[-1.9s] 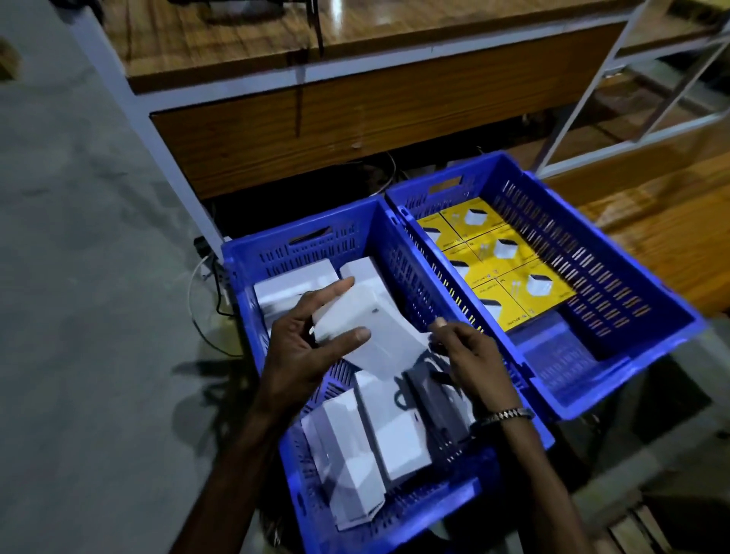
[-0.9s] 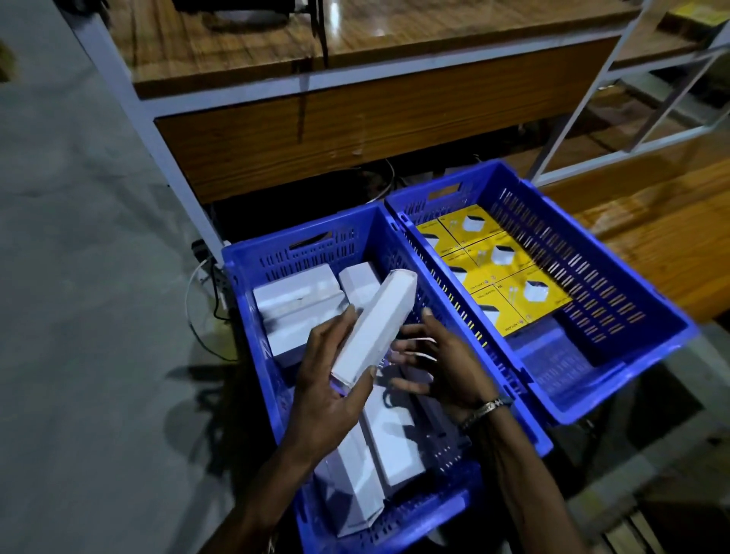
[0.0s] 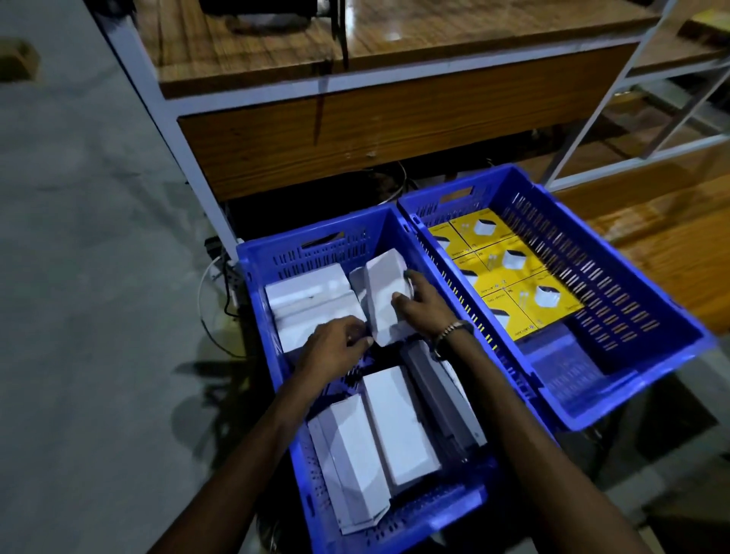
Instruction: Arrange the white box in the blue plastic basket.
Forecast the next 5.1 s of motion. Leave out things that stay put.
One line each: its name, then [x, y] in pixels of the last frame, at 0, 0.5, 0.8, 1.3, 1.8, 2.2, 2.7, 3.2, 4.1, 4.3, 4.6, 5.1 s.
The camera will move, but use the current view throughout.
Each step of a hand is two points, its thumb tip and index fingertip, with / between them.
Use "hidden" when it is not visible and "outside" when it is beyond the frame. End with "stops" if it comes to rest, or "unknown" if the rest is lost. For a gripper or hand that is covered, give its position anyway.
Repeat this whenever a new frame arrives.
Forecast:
white cardboard box: [388, 295] [371, 285] [370, 282] [373, 287] stops
white cardboard box: [439, 394] [439, 394] [439, 394] [439, 394] [479, 369] [503, 362] [428, 378] [389, 337] [345, 380] [315, 394] [294, 408] [286, 431]
white cardboard box: hidden hidden hidden hidden hidden hidden hidden [440, 410] [440, 410] [440, 410] [440, 410] [431, 387]
left hand: [371, 339]/[365, 328] [387, 348]/[376, 352] [390, 351]/[376, 354] [421, 391]/[432, 343] [437, 379]/[440, 339] [426, 336]/[426, 302] [412, 326]/[396, 315] [346, 329]/[331, 325] [346, 361]/[307, 371] [363, 367]/[337, 364] [359, 373]/[353, 377] [405, 400]/[381, 386]
right hand: [387, 298]/[402, 279] [387, 299]/[389, 301] [389, 296]/[389, 300] [446, 334]/[435, 325] [444, 406]/[458, 363] [446, 375]/[438, 330] [415, 358]/[407, 333] [406, 332]/[418, 297] [365, 352]/[374, 343] [362, 353]/[372, 348] [366, 350]/[368, 344] [437, 388]/[435, 374]

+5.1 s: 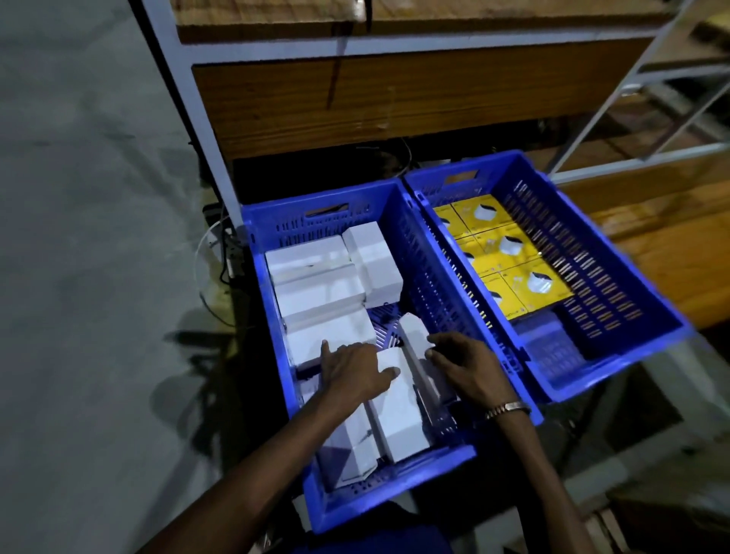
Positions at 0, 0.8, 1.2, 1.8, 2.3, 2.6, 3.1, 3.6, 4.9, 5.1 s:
white cardboard box: [424, 356] [385, 353] [364, 331] [334, 330] [334, 328] [325, 345] stops
white cardboard box: hidden [424, 401] [424, 401] [424, 401] [424, 401] [426, 361] [411, 349] [417, 331] [332, 302] [327, 303]
white cardboard box: [348, 443] [348, 443] [348, 443] [348, 443] [348, 443] [348, 443] [348, 443] [348, 443] [348, 443] [340, 430]
white box with blue mark: [399, 409] [399, 409] [399, 409] [399, 409] [399, 409] [399, 409] [399, 409] [399, 409] [399, 409] [386, 435]
left hand: [398, 368]/[375, 355] [344, 316]/[340, 316] [339, 336]/[319, 337] [360, 357]/[317, 329] [371, 342]/[366, 318] [381, 348]/[387, 342] [396, 322]/[395, 331] [407, 338]/[390, 329] [302, 268]/[277, 266] [302, 270]/[280, 265]
right hand: [431, 357]/[429, 344] [418, 364]/[411, 337] [407, 325]/[412, 314] [363, 336]/[364, 314] [401, 326]/[400, 303] [419, 357]/[433, 337] [416, 337]/[418, 327] [440, 337]/[446, 323] [320, 388]/[323, 365] [330, 386]/[329, 362]

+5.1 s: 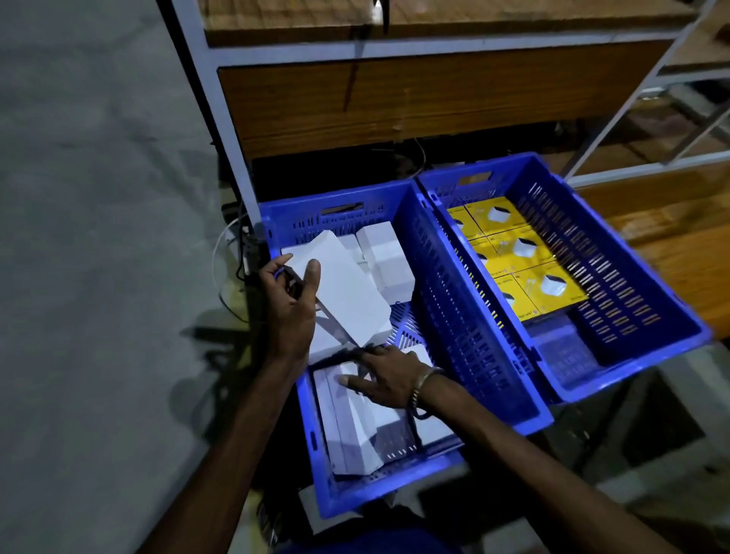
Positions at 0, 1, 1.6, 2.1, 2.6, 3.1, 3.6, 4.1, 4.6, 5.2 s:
white cardboard box: [340, 288] [346, 292] [363, 295] [415, 332] [384, 373] [373, 375] [363, 371] [373, 371] stops
white cardboard box: [349, 423] [357, 443] [357, 443] [357, 443] [357, 443] [357, 443] [357, 443] [357, 443] [346, 431] [349, 451]
white box with blue mark: [394, 428] [409, 441] stops
white cardboard box: [431, 420] [417, 392] [456, 422] stops
left hand: [316, 263]/[295, 259] [326, 267]/[302, 262] [326, 265]/[312, 271] [376, 327]/[344, 307] [375, 336]/[378, 351] [362, 335]/[371, 352] [373, 327]/[369, 342] [358, 443]/[381, 403] [339, 452]/[366, 414] [339, 472]/[368, 420]
right hand: [340, 378]/[340, 355] [387, 367]/[401, 357] [438, 387]/[457, 404] [453, 319]/[464, 315] [396, 343]/[406, 347] [389, 356]/[398, 359] [401, 352]/[399, 346] [441, 358]/[434, 345] [450, 354]/[442, 345] [444, 355]/[437, 349]

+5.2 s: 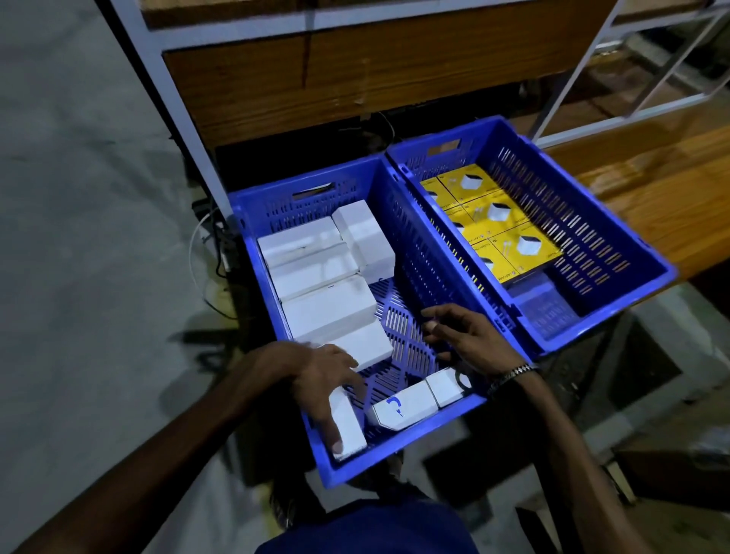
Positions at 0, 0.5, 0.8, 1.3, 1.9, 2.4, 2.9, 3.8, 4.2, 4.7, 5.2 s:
white cardboard box: [346, 424] [345, 376] [361, 311] [396, 312] [388, 304] [361, 335] [344, 335] [374, 323] stops
white box with blue mark: [404, 407] [404, 407] [404, 407] [404, 407] [404, 407] [404, 407] [404, 407] [380, 381] [366, 308] [388, 303] [419, 306]
left hand: [339, 445]/[363, 394] [337, 381]/[343, 352] [339, 265]/[333, 286] [332, 272]/[373, 305] [359, 311]/[361, 288] [365, 369]/[353, 364] [370, 364]/[352, 361] [376, 389]/[382, 346] [347, 301]/[330, 283] [373, 322]/[372, 323] [424, 329]/[406, 320]
right hand: [429, 323]/[422, 318] [435, 317]/[428, 311] [427, 306]/[415, 305] [419, 320]/[426, 286] [429, 295]/[431, 270] [392, 322]/[399, 313] [390, 338]/[382, 327] [444, 334]/[437, 328] [436, 330]/[436, 338] [429, 312]/[439, 300] [431, 309]/[433, 302]

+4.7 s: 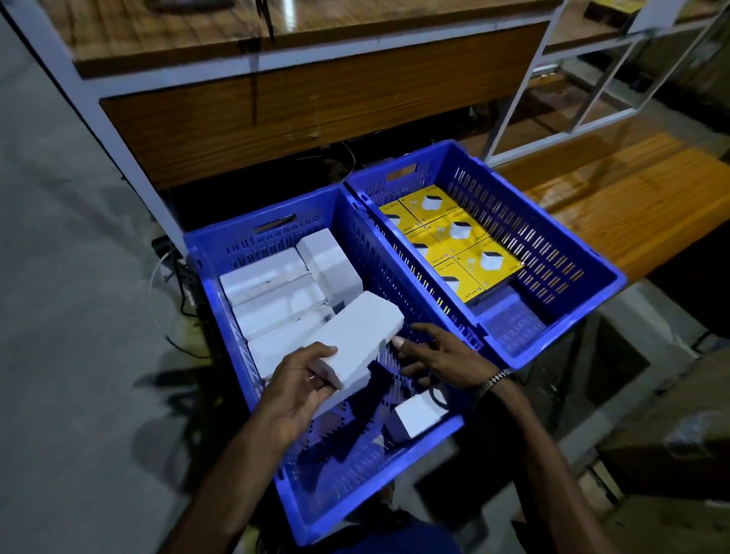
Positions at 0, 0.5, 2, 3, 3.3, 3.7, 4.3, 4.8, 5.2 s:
white box with blue mark: [355, 336] [387, 334] [382, 328] [366, 327] [369, 313] [369, 313] [369, 313] [369, 313] hidden
white cardboard box: [417, 415] [417, 415] [417, 415] [417, 415] [428, 401] [410, 372] [368, 327] [369, 341] [378, 323]
left hand: [341, 356]/[340, 358] [393, 359]/[376, 350] [354, 330]/[363, 287] [377, 380]/[370, 360] [434, 419]/[432, 389] [410, 389]/[414, 344] [336, 316]/[329, 314] [344, 342]/[351, 331] [346, 313]/[337, 298]
right hand: [395, 342]/[407, 325] [400, 336]/[402, 327] [391, 355]/[420, 336] [390, 361]/[394, 366] [416, 351]/[404, 331] [441, 353]/[426, 333] [397, 332]/[389, 340] [412, 315]/[408, 309] [401, 340]/[401, 331]

